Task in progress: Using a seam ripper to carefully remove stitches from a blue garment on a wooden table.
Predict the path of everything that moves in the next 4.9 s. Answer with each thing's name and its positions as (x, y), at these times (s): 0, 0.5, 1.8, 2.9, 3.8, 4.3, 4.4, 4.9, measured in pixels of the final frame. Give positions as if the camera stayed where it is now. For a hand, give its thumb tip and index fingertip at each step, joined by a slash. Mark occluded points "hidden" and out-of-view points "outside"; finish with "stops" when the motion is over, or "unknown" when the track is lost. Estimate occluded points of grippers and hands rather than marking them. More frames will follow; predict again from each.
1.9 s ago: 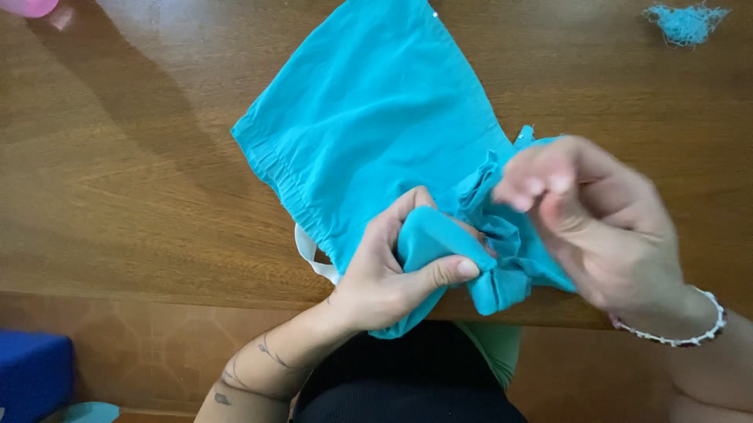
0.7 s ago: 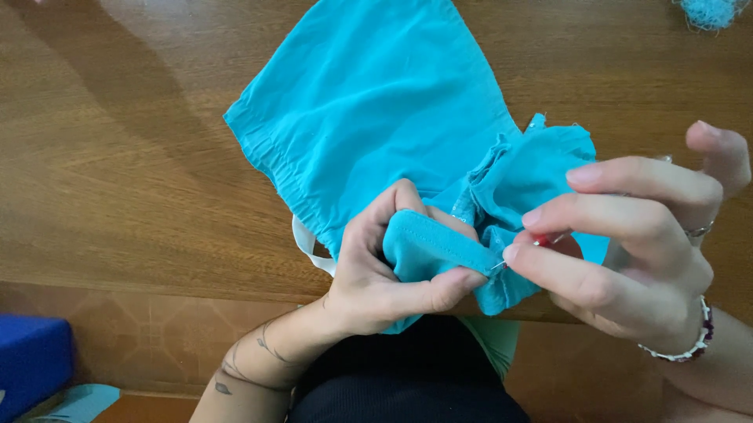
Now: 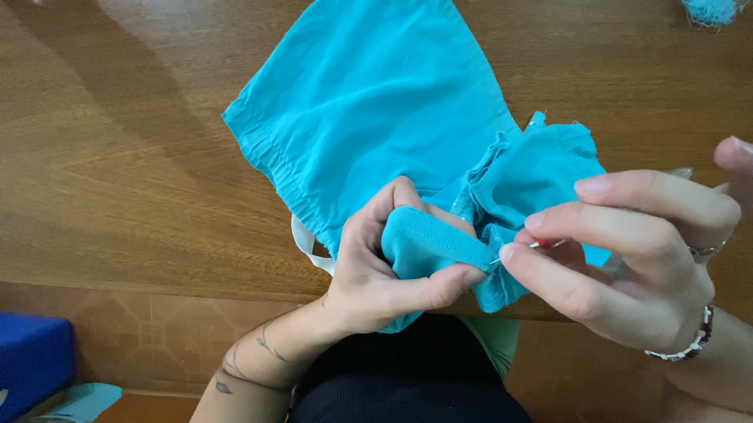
red and clear seam ripper: (551, 242) (535, 234) (541, 231) stops
right hand: (528, 210)/(503, 253) (529, 217)/(492, 256) (541, 218)/(487, 248) (543, 220)/(488, 242) (538, 219)/(486, 239) (536, 219)/(485, 245) (535, 218)/(485, 245) (539, 221)/(484, 237)

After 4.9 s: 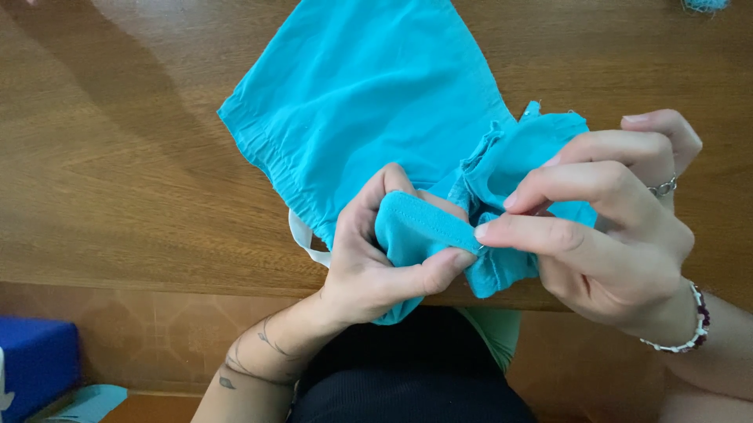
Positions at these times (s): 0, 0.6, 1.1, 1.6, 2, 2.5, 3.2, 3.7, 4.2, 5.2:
right hand: (532, 209)/(478, 227) (530, 205)/(476, 224) (539, 193)/(480, 227) (530, 197)/(477, 224) (519, 201)/(476, 222) (519, 203)/(475, 220) (537, 199)/(475, 216) (504, 214)/(474, 222) (518, 213)/(477, 222) (490, 217)/(480, 229)

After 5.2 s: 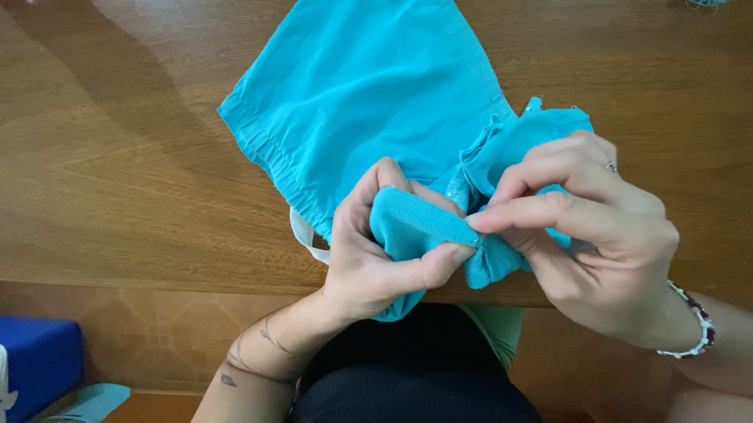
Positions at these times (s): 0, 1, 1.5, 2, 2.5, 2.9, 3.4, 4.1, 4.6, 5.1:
turquoise garment: (401, 157) (396, 157) (397, 157) (404, 152) (440, 154) (438, 160) (420, 143) (421, 141) (425, 142) (420, 134)
red and clear seam ripper: hidden hidden (565, 231) outside hidden hidden hidden (584, 171) (578, 171) (565, 168)
left hand: (466, 255)/(405, 224) (463, 243)/(405, 220) (470, 249)/(421, 219) (478, 255)/(425, 227) (485, 272)/(434, 255) (484, 271)/(432, 251) (479, 254)/(418, 241) (482, 259)/(438, 244) (478, 251)/(439, 237) (471, 243)/(420, 190)
right hand: (490, 213)/(480, 226) (480, 234)/(482, 216) (504, 228)/(507, 228) (727, 5)/(728, 24) outside outside (602, 148)/(578, 118) (597, 180)/(564, 172) (548, 208)/(565, 164) (527, 209)/(593, 99)

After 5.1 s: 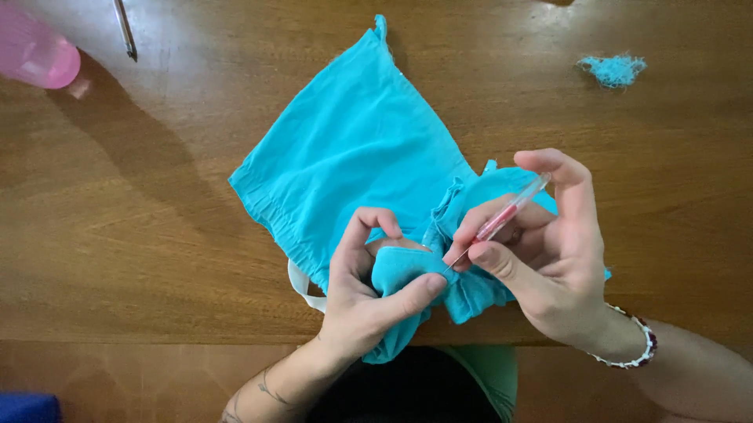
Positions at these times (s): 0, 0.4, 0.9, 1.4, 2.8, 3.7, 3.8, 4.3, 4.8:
red and clear seam ripper: (501, 219) (500, 221) (506, 230) (510, 230) (487, 224) (500, 231) (501, 231) (500, 224) (492, 221)
right hand: (477, 251)/(515, 169) (473, 252)/(512, 165) (474, 261)/(525, 165) (474, 264)/(532, 165) (464, 253)/(476, 156) (467, 270)/(509, 173) (467, 268)/(510, 171) (467, 259)/(509, 165) (460, 259)/(496, 159)

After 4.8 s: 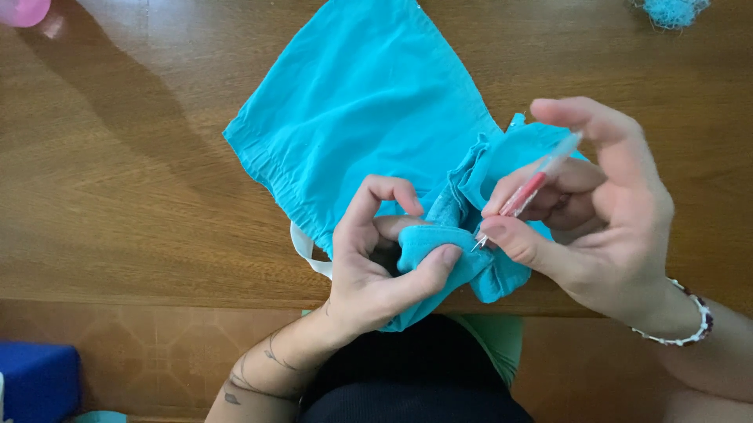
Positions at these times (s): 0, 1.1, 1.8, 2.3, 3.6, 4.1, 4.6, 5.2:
red and clear seam ripper: (527, 190) (533, 183) (531, 198) (512, 196) (528, 197) (508, 195) (493, 208) (504, 206)
left hand: (457, 252)/(414, 217) (465, 256)/(421, 216) (458, 254)/(434, 197) (461, 256)/(436, 198) (452, 247)/(425, 210) (455, 249)/(425, 209) (460, 259)/(427, 242) (477, 286)/(469, 255)
right hand: (486, 233)/(538, 115) (501, 218)/(531, 109) (484, 234)/(546, 123) (484, 234)/(513, 122) (484, 233)/(544, 125) (483, 234)/(506, 121) (487, 217)/(484, 180) (500, 207)/(503, 186)

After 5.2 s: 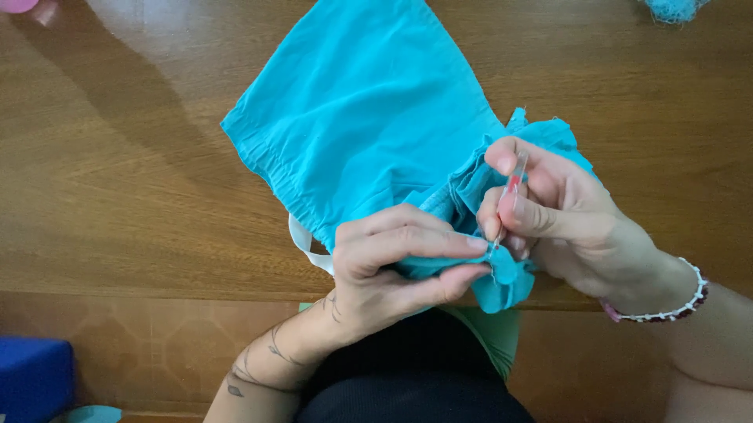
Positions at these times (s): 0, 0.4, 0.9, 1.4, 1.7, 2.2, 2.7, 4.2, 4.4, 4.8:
turquoise garment: (408, 159) (406, 158) (404, 158) (406, 158) (405, 158) (407, 159) (409, 160) (438, 166) (438, 166) (439, 159)
red and clear seam ripper: (509, 200) (511, 197) (512, 197) (499, 211) (539, 170) (560, 247) (528, 248) outside (671, 78) (526, 238)
left hand: (482, 279)/(474, 249) (482, 263)/(472, 238) (477, 255)/(465, 232) (474, 253)/(461, 233) (478, 251)/(466, 232) (474, 248)/(461, 227) (456, 235)/(449, 214) (465, 267)/(467, 254) (471, 266)/(470, 253) (461, 251)/(442, 213)
right hand: (506, 200)/(508, 180) (504, 196)/(509, 179) (509, 205)/(503, 201) (502, 223)/(502, 221) (543, 171)/(519, 175) (492, 242)/(492, 220) (496, 247)/(503, 238) outside (532, 196)/(517, 149) (487, 298)/(480, 260)

